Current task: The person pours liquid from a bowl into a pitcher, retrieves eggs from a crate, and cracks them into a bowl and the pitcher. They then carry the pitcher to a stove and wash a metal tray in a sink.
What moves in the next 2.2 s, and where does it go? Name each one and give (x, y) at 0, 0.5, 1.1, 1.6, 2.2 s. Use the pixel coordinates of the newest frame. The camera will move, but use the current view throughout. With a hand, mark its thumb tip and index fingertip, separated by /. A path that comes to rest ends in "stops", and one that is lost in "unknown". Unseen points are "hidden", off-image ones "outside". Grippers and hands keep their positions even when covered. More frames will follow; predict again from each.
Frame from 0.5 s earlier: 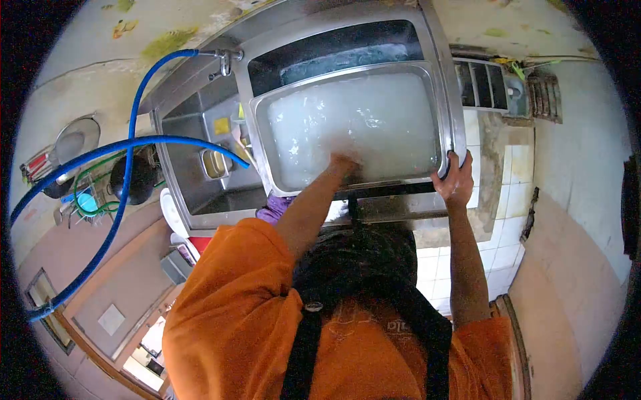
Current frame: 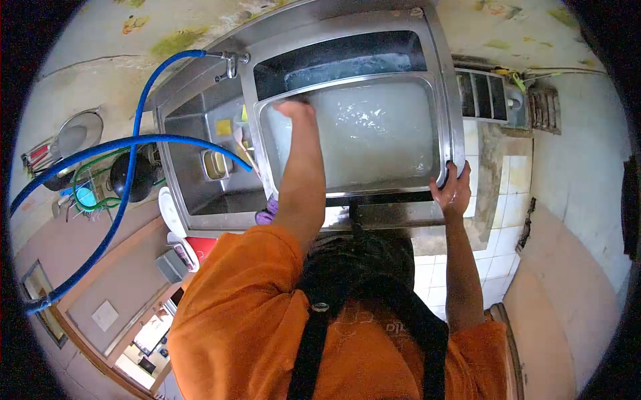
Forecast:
small dark scouring pad: (297, 101) (287, 101) (314, 95) (293, 99) (337, 132)
left hand: (271, 94)/(277, 77) (257, 91)/(266, 73) (285, 88)/(293, 73) (262, 79)/(285, 64) (341, 141)/(346, 124)
right hand: (434, 180)/(452, 162) (435, 180)/(452, 163) (434, 179)/(451, 163) (434, 179)/(451, 162) (423, 196)/(430, 176)

